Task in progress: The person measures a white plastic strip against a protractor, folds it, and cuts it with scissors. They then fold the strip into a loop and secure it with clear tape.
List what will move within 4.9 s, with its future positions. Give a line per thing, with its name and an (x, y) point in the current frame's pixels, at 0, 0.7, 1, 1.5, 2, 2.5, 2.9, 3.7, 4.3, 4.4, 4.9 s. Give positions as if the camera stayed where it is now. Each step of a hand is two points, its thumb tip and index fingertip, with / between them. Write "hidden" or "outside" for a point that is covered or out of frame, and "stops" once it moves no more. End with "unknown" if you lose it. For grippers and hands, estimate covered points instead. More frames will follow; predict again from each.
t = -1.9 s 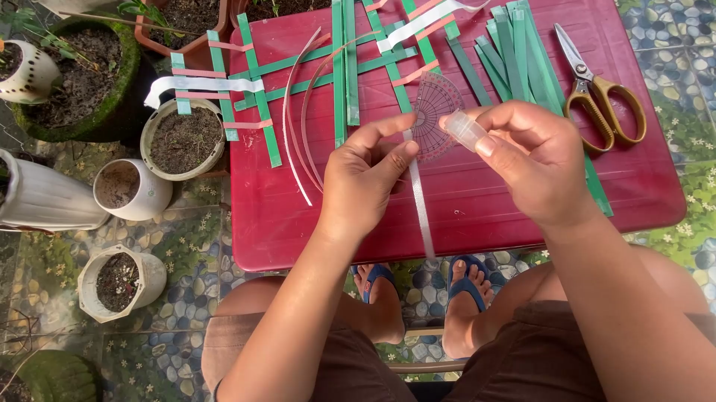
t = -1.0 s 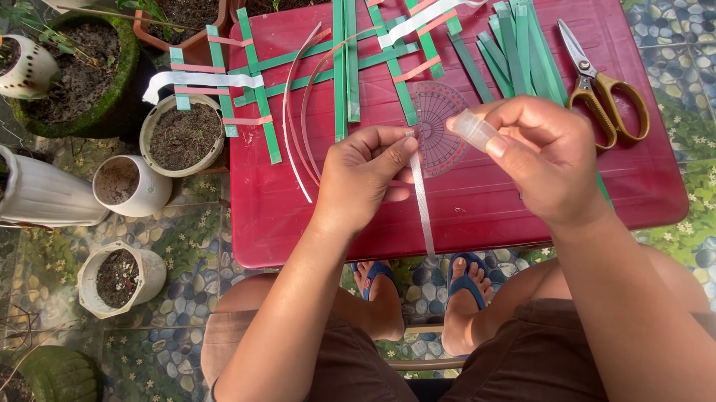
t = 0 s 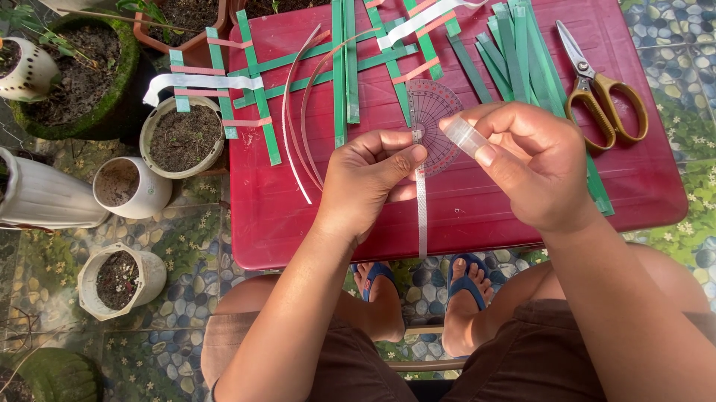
clear plastic protractor: (431, 123) (431, 122) (431, 122) (422, 116) (424, 116) (421, 114) (412, 109) stops
piece of clear tape: (465, 136) (466, 136) (465, 136) (472, 147) (434, 183) (430, 174) (429, 164) (445, 140) (442, 166) (438, 171) (433, 172)
left hand: (418, 153)/(414, 140) (419, 152)/(415, 139) (419, 151)/(416, 140) (405, 142)/(398, 134) (406, 145)/(402, 136) (406, 143)/(401, 134) (399, 137)/(393, 133) stops
right hand: (478, 145)/(474, 146) (480, 144)/(475, 147) (478, 144)/(476, 148) (479, 147)/(469, 152) (447, 183)/(437, 191) (440, 162)/(440, 184) (436, 170)/(436, 169) (456, 151)/(452, 150) (449, 160)/(446, 168) (443, 169)/(446, 177) (437, 172)/(431, 158)

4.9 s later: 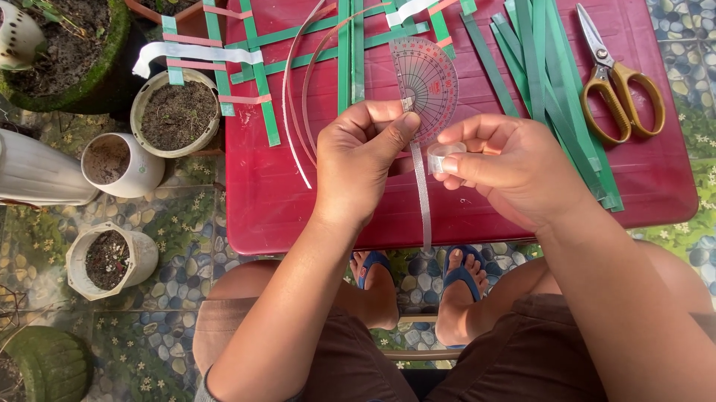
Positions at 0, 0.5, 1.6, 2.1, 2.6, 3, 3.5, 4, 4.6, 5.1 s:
clear plastic protractor: (426, 85) (438, 91) (442, 93) (444, 93) (443, 93) (443, 93) (443, 92) (442, 94) (447, 99) (449, 101)
left hand: (410, 120)/(406, 116) (419, 124)/(413, 117) (420, 124)/(419, 120) (423, 124)/(420, 121) (423, 124)/(420, 119) (423, 125)/(420, 120) (421, 125)/(422, 120) (422, 127)/(420, 121) (425, 130)/(420, 121) (427, 131)/(421, 121)
right hand: (447, 159)/(441, 143) (440, 163)/(441, 138) (432, 160)/(434, 140) (430, 160)/(432, 135) (432, 159)/(430, 136) (431, 160)/(430, 134) (432, 160)/(430, 137) (432, 159)/(428, 135) (431, 162)/(429, 133) (431, 164)/(430, 140)

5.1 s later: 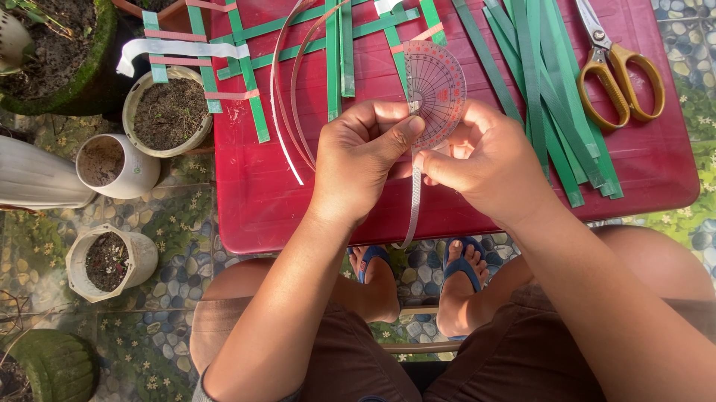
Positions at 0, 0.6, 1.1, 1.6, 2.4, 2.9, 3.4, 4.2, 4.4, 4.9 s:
white plastic strip: (416, 192) (419, 191) (417, 192) (412, 190) (428, 182) (431, 181) (419, 182) (432, 180) (435, 179) (452, 190)
clear plastic protractor: (434, 90) (438, 95) (447, 97) stops
piece of clear tape: (425, 156) (426, 153) (427, 152) (422, 152) (434, 138) (434, 136) (433, 138) (440, 139) stops
left hand: (416, 122)/(411, 113) (423, 122)/(418, 114) (427, 139)/(427, 115) (425, 142)/(420, 117) (423, 139)/(417, 135) (427, 139)/(421, 143) (425, 139)/(423, 144) (439, 141)/(439, 146) (441, 140)/(436, 140) (450, 149)/(441, 130)
right hand: (421, 157)/(419, 132) (425, 153)/(426, 135) (425, 148)/(431, 124) (426, 144)/(424, 134) (435, 123)/(433, 129) (444, 118)/(439, 121) (436, 132)/(434, 143) (443, 137)/(452, 143) (442, 139)/(452, 141) (438, 136)/(454, 136)

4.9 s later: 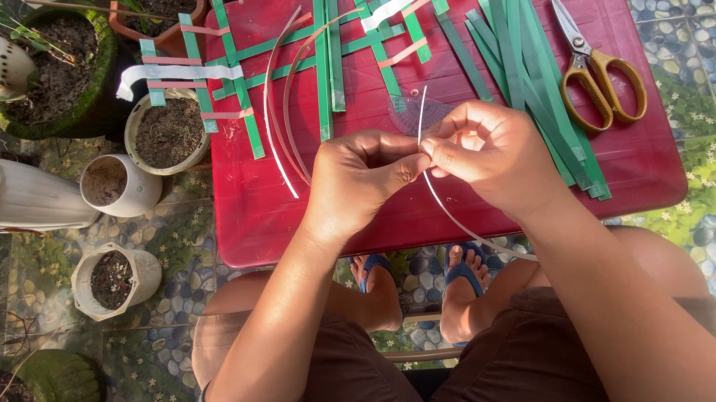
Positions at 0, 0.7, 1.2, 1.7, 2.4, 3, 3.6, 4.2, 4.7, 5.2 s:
white plastic strip: (437, 199) (429, 208) (421, 228) (406, 210) (415, 130) (423, 126) (427, 124) (418, 123) stops
left hand: (433, 159)/(424, 141) (413, 160)/(412, 145) (417, 153)/(417, 149) (412, 146)/(418, 127) (414, 147)/(418, 137) (424, 150)/(425, 143) (424, 150)/(425, 141) (411, 145)/(413, 141) (408, 142)/(406, 146) (398, 140)/(406, 143)
right hand: (422, 147)/(437, 146) (435, 151)/(433, 138) (434, 153)/(430, 142) (434, 146)/(434, 134) (426, 144)/(427, 143) (435, 140)/(441, 150) (436, 139)/(439, 144) (429, 147)/(434, 142) (421, 153)/(426, 151) (428, 149)/(429, 150)

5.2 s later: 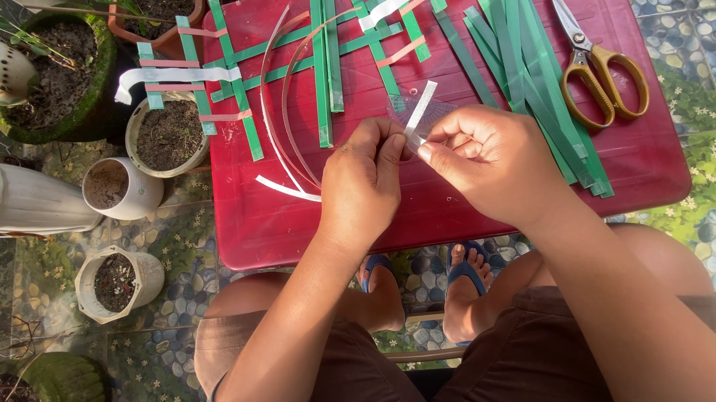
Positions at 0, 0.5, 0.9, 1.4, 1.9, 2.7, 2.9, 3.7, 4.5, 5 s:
white plastic strip: (412, 125) (411, 120) (415, 125) (414, 136) (391, 252) (396, 244) (395, 244) (394, 218) (388, 242) (412, 204)
piece of clear tape: (415, 141) (416, 135) (424, 132) (436, 129) (425, 131) (426, 131) (426, 131) (428, 136) (438, 140) (436, 139)
left hand: (394, 141)/(403, 143) (397, 134)/(401, 142) (413, 149)/(411, 136) (403, 141)/(413, 131) (411, 145)/(417, 135) (408, 140)/(415, 150) (408, 141)/(415, 150) (417, 149)/(418, 154) (418, 155)/(424, 136) (423, 154)/(422, 139)
right hand: (425, 149)/(426, 150) (425, 146)/(427, 140) (432, 139)/(430, 132) (446, 136)/(442, 133) (433, 142)/(435, 148) (433, 141)/(442, 156) (433, 140)/(441, 152) (435, 143)/(435, 142) (429, 150)/(433, 146) (430, 150)/(434, 143)

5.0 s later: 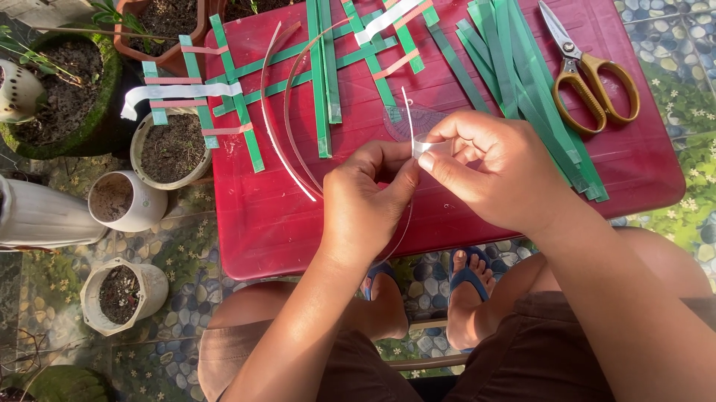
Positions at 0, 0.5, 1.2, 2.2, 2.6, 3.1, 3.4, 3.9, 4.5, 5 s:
white plastic strip: (409, 212) (412, 211) (408, 213) (402, 208) (393, 210) (404, 145) (392, 144) (381, 179) (392, 192) (392, 171)
piece of clear tape: (431, 148) (432, 150) (439, 147) (434, 154) (430, 158) (415, 169) (403, 170) (401, 177) (395, 201) (394, 178)
left hand: (418, 163)/(418, 149) (417, 159)/(422, 148) (422, 159)/(425, 146) (411, 151)/(422, 151) (409, 151)/(416, 162) (396, 154)/(402, 167) (382, 151)/(384, 170) (419, 189)/(401, 179) (413, 222)/(393, 180) (407, 189)/(395, 167)
right hand: (425, 159)/(429, 152) (422, 159)/(435, 169) (431, 156)/(449, 174) (424, 166)/(439, 174) (418, 171)/(433, 168) (406, 184)/(437, 197) (399, 194)/(406, 189) (587, 81)/(593, 73) (614, 73)/(624, 65) (567, 93)/(613, 92)

